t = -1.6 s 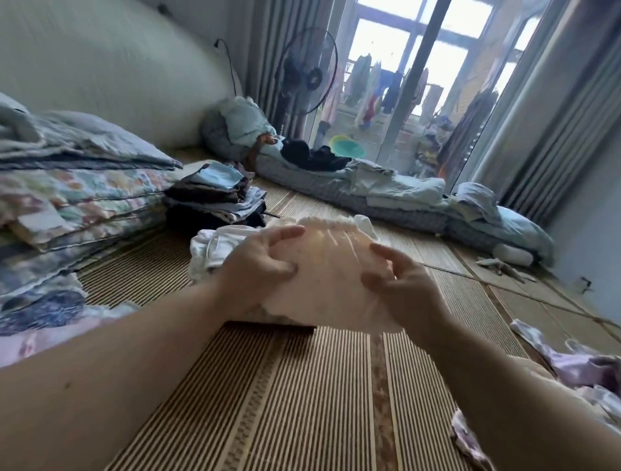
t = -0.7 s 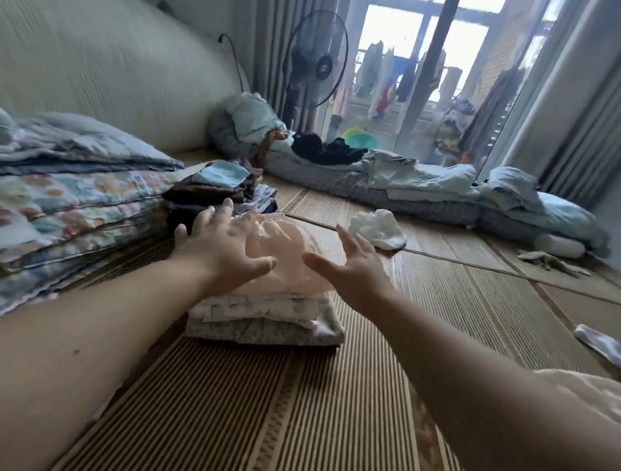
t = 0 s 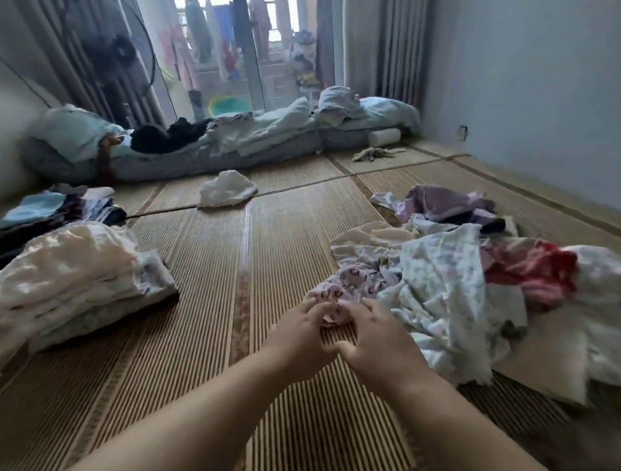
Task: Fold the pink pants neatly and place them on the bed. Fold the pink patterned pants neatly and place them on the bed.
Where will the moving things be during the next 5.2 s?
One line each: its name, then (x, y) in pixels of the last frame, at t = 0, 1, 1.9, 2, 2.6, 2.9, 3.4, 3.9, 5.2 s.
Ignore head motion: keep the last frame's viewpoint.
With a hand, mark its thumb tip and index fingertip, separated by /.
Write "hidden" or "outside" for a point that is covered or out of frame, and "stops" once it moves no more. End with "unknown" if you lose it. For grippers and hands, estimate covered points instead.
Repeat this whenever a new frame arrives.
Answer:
pink leopard-print pants: (351, 286) (206, 325) (163, 360) (163, 369) (213, 346) (200, 248) (239, 407) (248, 378) (64, 246)
left hand: (345, 344)/(336, 296) (41, 174)/(113, 181) outside/(37, 190) outside/(35, 177) (134, 244)/(132, 240) (153, 212)/(132, 219) outside (203, 354)/(191, 338) (16, 252)/(17, 219)
right hand: (331, 339)/(335, 296) (259, 214)/(260, 242) outside outside (165, 200)/(182, 217) (178, 186)/(185, 192) outside (241, 339)/(265, 313) (87, 217)/(72, 203)

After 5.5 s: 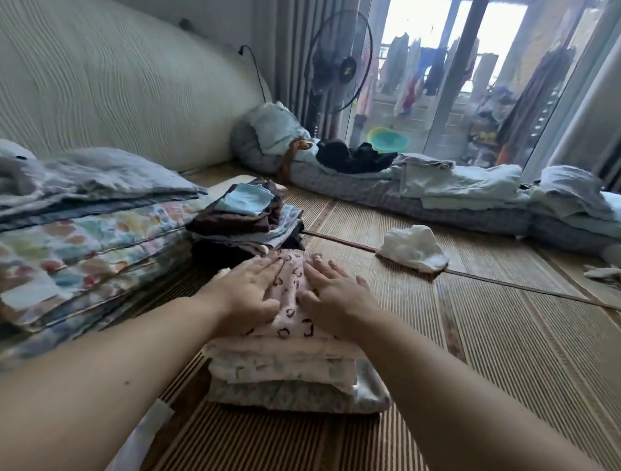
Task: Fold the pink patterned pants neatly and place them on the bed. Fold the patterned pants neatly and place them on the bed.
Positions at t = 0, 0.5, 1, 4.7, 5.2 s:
pink leopard-print pants: (289, 299) (308, 309) stops
left hand: (281, 301)/(283, 255) (305, 319)/(280, 253) outside unknown
right hand: (297, 287)/(303, 257) (308, 315)/(332, 264) outside unknown

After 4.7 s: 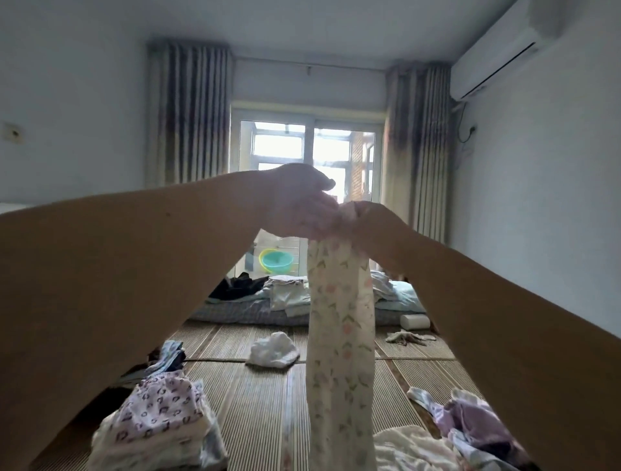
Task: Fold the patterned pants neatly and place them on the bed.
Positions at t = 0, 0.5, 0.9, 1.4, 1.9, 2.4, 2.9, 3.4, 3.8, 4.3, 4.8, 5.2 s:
white floral pants: hidden (321, 359) (313, 384) (311, 339) outside outside outside outside outside outside (283, 429) (283, 429)

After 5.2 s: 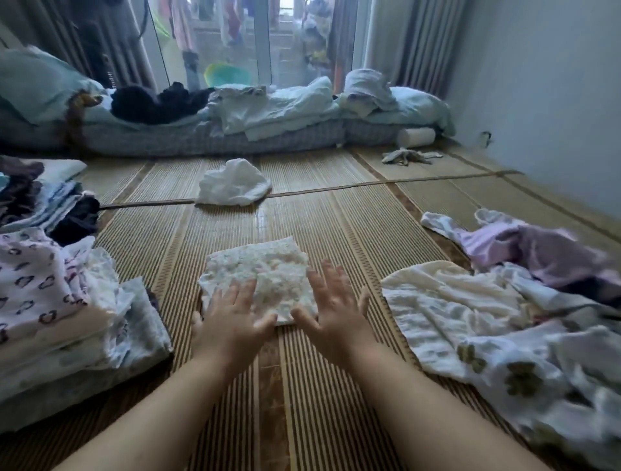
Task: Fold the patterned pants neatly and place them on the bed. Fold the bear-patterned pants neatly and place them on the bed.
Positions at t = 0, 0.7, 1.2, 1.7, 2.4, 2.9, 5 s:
white bear-print pants: (543, 384) (620, 406) outside outside outside hidden outside
left hand: (275, 308)/(253, 269) (590, 468)/(552, 354) outside outside (91, 410)/outside unknown
right hand: (293, 305)/(308, 262) outside/(603, 393) outside outside/(372, 453) unknown

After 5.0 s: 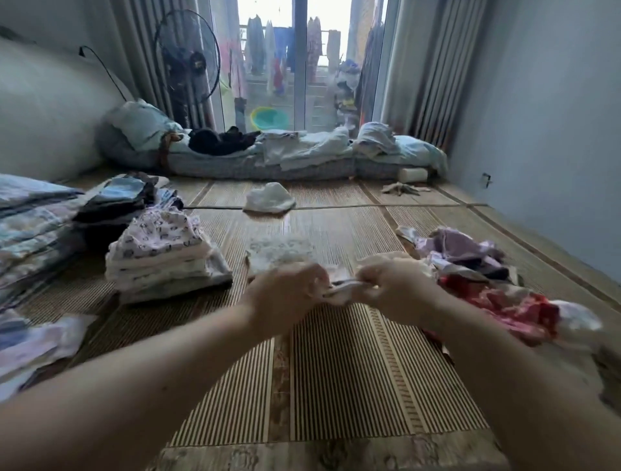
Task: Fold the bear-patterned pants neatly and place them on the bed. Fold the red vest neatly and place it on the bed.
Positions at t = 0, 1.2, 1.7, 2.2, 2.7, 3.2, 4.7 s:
white bear-print pants: (342, 288) (322, 369) (323, 362) (321, 367) (298, 282) (285, 252) (268, 298)
red patterned vest: (505, 306) (505, 306) (505, 306) (505, 306) (505, 306) hidden (481, 319)
left hand: (322, 276)/(325, 281) (286, 407)/(285, 419) (289, 323)/(291, 329) (303, 369)/(291, 315) (278, 292)/(284, 264) (280, 251)/(273, 240) (464, 345)/(457, 313)
right hand: (345, 288)/(361, 300) (363, 414)/(356, 424) (357, 311)/(354, 320) (338, 348)/(349, 342) (318, 278)/(316, 258) (292, 253)/(296, 244) (534, 342)/(531, 311)

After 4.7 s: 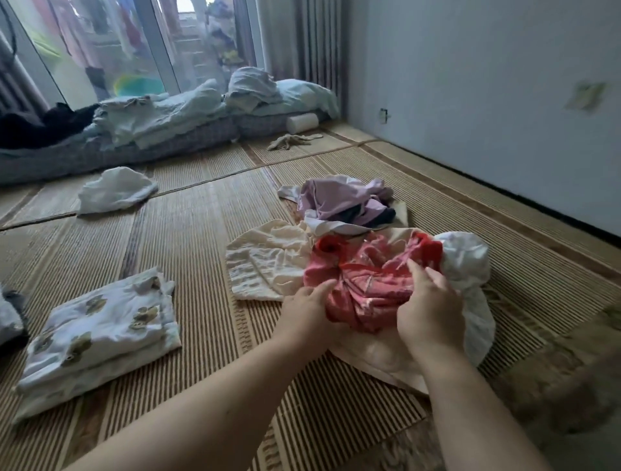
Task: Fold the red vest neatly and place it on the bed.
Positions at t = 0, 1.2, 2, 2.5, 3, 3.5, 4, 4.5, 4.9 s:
red patterned vest: (371, 277) outside (26, 352) (109, 300) (89, 276) outside (202, 383) (192, 383) (129, 435)
left hand: (346, 324)/(337, 283) outside outside outside outside outside (46, 387)/(56, 372) outside outside
right hand: (419, 297)/(412, 257) outside (40, 163)/(37, 185) (170, 130)/(140, 107) (232, 235)/(225, 235) outside (258, 302)/(275, 281) (284, 402)/(274, 400) (229, 305)/(224, 305)

